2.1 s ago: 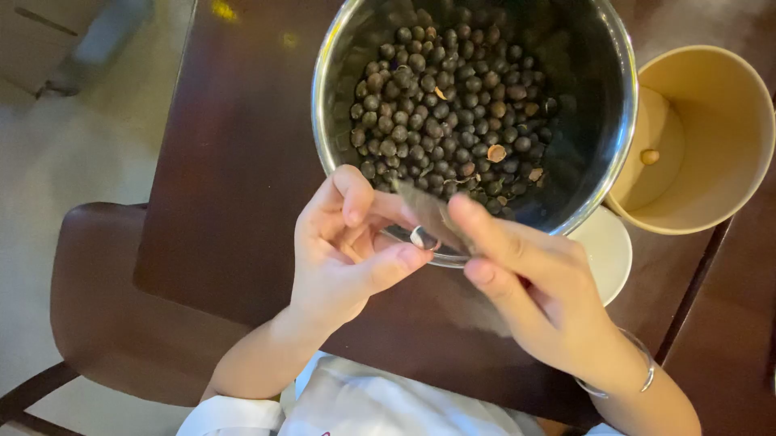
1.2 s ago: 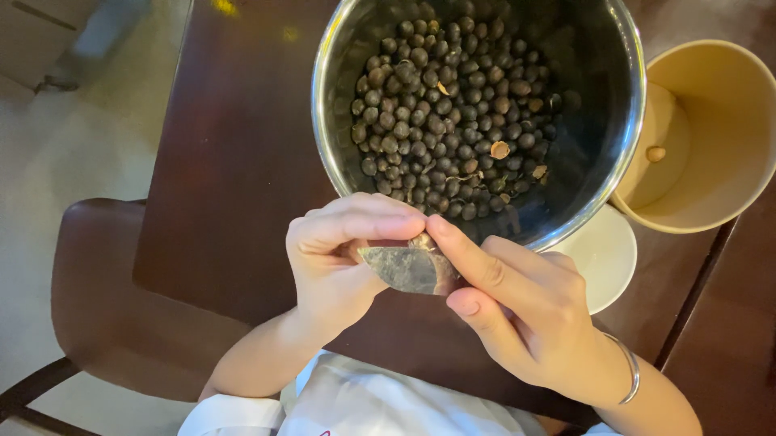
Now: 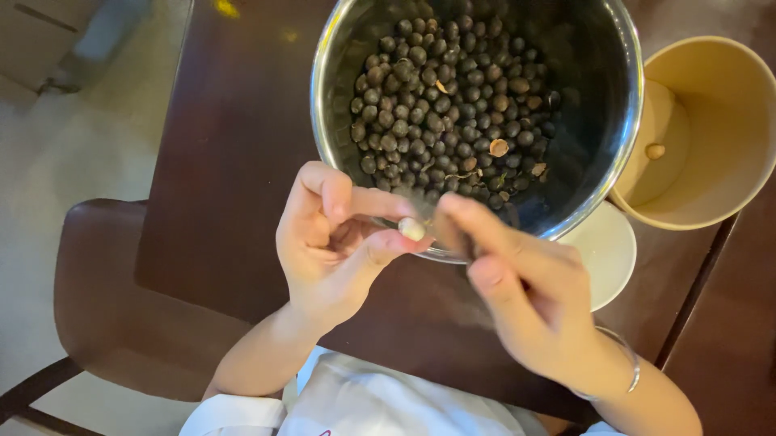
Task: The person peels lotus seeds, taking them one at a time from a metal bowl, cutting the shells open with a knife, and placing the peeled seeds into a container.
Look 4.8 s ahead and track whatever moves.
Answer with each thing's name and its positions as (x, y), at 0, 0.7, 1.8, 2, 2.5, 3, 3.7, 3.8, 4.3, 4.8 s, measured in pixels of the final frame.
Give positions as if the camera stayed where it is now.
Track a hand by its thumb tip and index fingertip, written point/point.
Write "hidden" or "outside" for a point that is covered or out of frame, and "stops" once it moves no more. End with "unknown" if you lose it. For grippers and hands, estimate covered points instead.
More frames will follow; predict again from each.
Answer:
knife with orange handle: (455, 236) (449, 288) (431, 274) (435, 263) (436, 263) (430, 270) (438, 245) (441, 251) (428, 275) (469, 251)
pale lotus seed with green core: (412, 229) (407, 259) (416, 251) (414, 246) (418, 242) (423, 246) (425, 238) (428, 240) (426, 255) (423, 242)
left hand: (395, 231)/(343, 209) (406, 265)/(335, 229) (403, 260)/(335, 218) (404, 248)/(334, 214) (403, 249)/(333, 205) (406, 257)/(331, 237) (417, 240)/(339, 241) (417, 250)/(335, 235) (406, 255)/(347, 215) (406, 243)/(347, 207)
right hand: (478, 263)/(461, 199) (484, 303)/(421, 237) (457, 292)/(419, 227) (461, 276)/(415, 224) (458, 279)/(420, 218) (454, 290)/(425, 217) (462, 265)/(422, 214) (467, 270)/(426, 213) (440, 293)/(425, 220) (500, 274)/(441, 211)

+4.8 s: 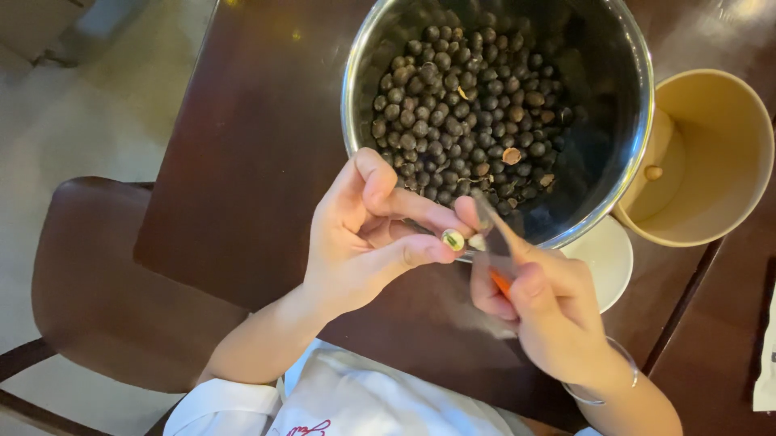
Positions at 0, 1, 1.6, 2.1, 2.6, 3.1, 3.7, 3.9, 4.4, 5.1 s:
knife with orange handle: (497, 252) (586, 299) (570, 289) (568, 284) (571, 286) (588, 299) (595, 306) (594, 305) (588, 311) (592, 315)
pale lotus seed with green core: (452, 240) (483, 266) (464, 268) (462, 261) (476, 291) (483, 310) (481, 305) (483, 308) (495, 305) (500, 307)
left hand: (435, 240)/(380, 200) (464, 272)/(418, 235) (447, 270)/(399, 234) (443, 261)/(411, 228) (461, 292)/(428, 251) (468, 316)/(434, 268) (470, 320)/(422, 266) (471, 322)/(426, 265) (479, 312)/(431, 272) (480, 313)/(437, 270)
right hand: (530, 275)/(469, 212) (623, 328)/(618, 298) (589, 304)/(593, 277) (607, 310)/(591, 276) (582, 285)/(587, 270) (599, 301)/(604, 284) (608, 315)/(615, 293) (609, 313)/(616, 291) (605, 320)/(604, 299) (614, 322)/(614, 299)

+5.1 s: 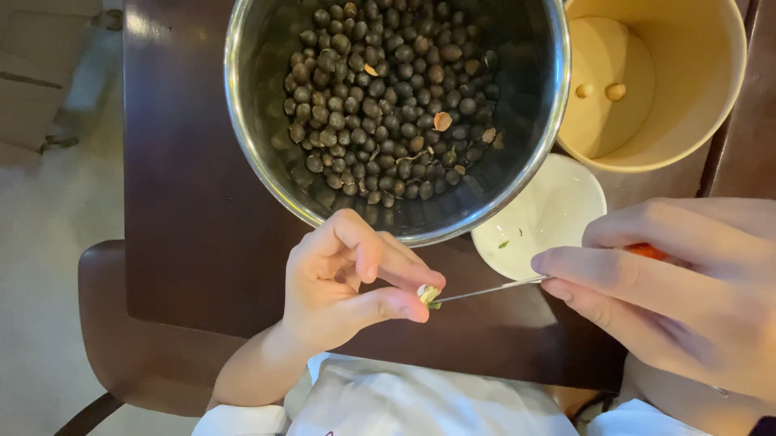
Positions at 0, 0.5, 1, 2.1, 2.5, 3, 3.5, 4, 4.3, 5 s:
knife with orange handle: (536, 280) (611, 258) (691, 245) outside outside (638, 76) (646, 62) outside (759, 39) (566, 84)
pale lotus seed with green core: (428, 293) (482, 270) (550, 240) (613, 116) (603, 72) stops
left hand: (412, 303)/(361, 269) (471, 280)/(432, 257) (551, 245)/(531, 223) (650, 141)/(671, 83) (406, 104)/(395, 90) (406, 158)/(400, 137) (418, 140)/(439, 109) (415, 99)/(427, 84) (430, 96)/(425, 58) (464, 68)/outside
right hand: (563, 282)/(552, 258) (614, 285)/(593, 249) (677, 270)/(672, 231) outside outside (648, 113)/(668, 25) (672, 105)/(682, 28) outside (773, 95)/outside (613, 138)/(580, 46)

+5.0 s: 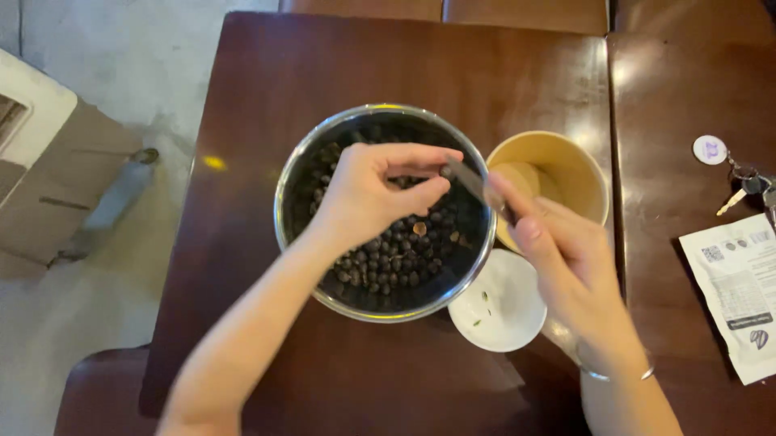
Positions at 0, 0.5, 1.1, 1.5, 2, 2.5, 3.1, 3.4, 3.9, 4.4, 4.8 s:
knife with orange handle: (491, 197) (429, 227) (432, 236) (428, 250) (428, 241) (420, 233) (409, 245) (415, 247) (397, 263) (398, 274) (401, 276)
dark-shelled lotus seed: (446, 172) (432, 208) (426, 217) (423, 223) hidden hidden (420, 221) (427, 221) (422, 232) (422, 238) (430, 248)
left hand: (441, 187)/(455, 156) (416, 219)/(430, 193) (417, 232)/(386, 189) (412, 239)/(359, 196) (402, 230)/(345, 210) (402, 224)/(342, 199) (412, 228)/(346, 210) (426, 250)/(357, 216) (420, 269)/(347, 203) (417, 267)/(347, 210) (412, 253)/(362, 218)
right hand: (514, 223)/(496, 182) (440, 242)/(442, 183) (450, 252)/(442, 204) (451, 264)/(436, 213) (449, 254)/(431, 213) (444, 255)/(437, 208) (428, 266)/(436, 228) (431, 266)/(444, 232) (420, 275)/(434, 231) (419, 281)/(440, 233) (422, 285)/(446, 235)

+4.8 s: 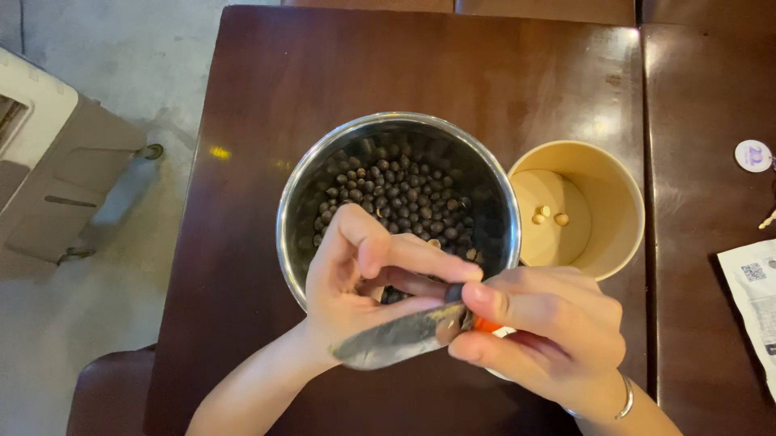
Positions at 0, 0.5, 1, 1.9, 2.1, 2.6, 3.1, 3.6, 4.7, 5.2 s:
knife with orange handle: (424, 331) (431, 297) (437, 303) (491, 234) (490, 235) (442, 249) (430, 279) (424, 279) (433, 278) (445, 273)
dark-shelled lotus seed: (456, 293) (457, 269) (458, 274) (455, 256) (447, 251) (418, 226) (424, 247) (422, 255) (426, 252) (425, 265)
left hand: (436, 300)/(376, 256) (441, 280)/(382, 247) (449, 297)/(373, 259) (440, 260)/(377, 244) (430, 256)/(373, 227) (406, 239)/(357, 204) (407, 249)/(344, 211) (415, 289)/(333, 238) (414, 275)/(353, 208) (418, 281)/(349, 225)
right hand: (449, 339)/(477, 284) (458, 317)/(474, 280) (463, 326)/(482, 269) (532, 241)/(471, 248) (528, 233)/(463, 246) (472, 269)/(441, 220) (452, 298)/(446, 232) (455, 298)/(443, 243) (463, 301)/(450, 236) (484, 298)/(452, 245)

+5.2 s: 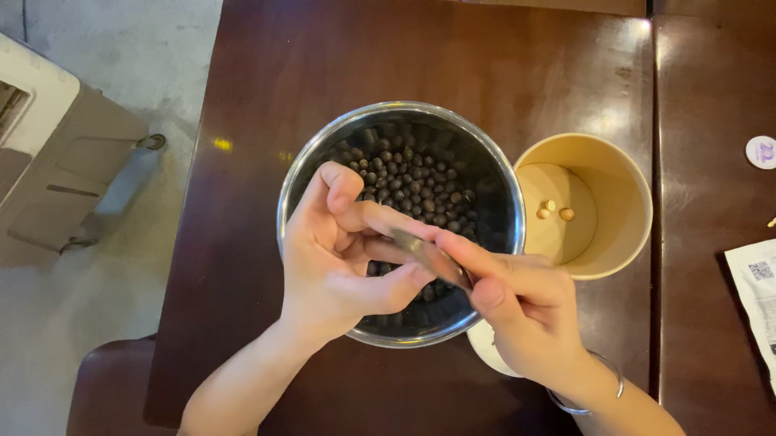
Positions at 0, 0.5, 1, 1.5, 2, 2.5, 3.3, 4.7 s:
knife with orange handle: (444, 264) (444, 266) (457, 256) (429, 273) (446, 267) (440, 270) (461, 204) (430, 244)
dark-shelled lotus seed: (423, 255) (422, 269) (419, 239) (423, 244) (425, 243) (427, 242) (420, 202) (434, 226)
left hand: (416, 271)/(348, 215) (423, 300)/(367, 211) (419, 256)/(350, 212) (405, 252)/(334, 230) (421, 269)/(344, 250) (409, 249)/(337, 229) (406, 211)/(366, 193) (423, 239)/(361, 211)
right hand: (482, 289)/(451, 237) (488, 294)/(444, 244) (497, 287)/(467, 221) (462, 295)/(445, 235) (492, 290)/(460, 238) (468, 291)/(452, 221) (492, 231)/(441, 201) (462, 274)/(453, 218)

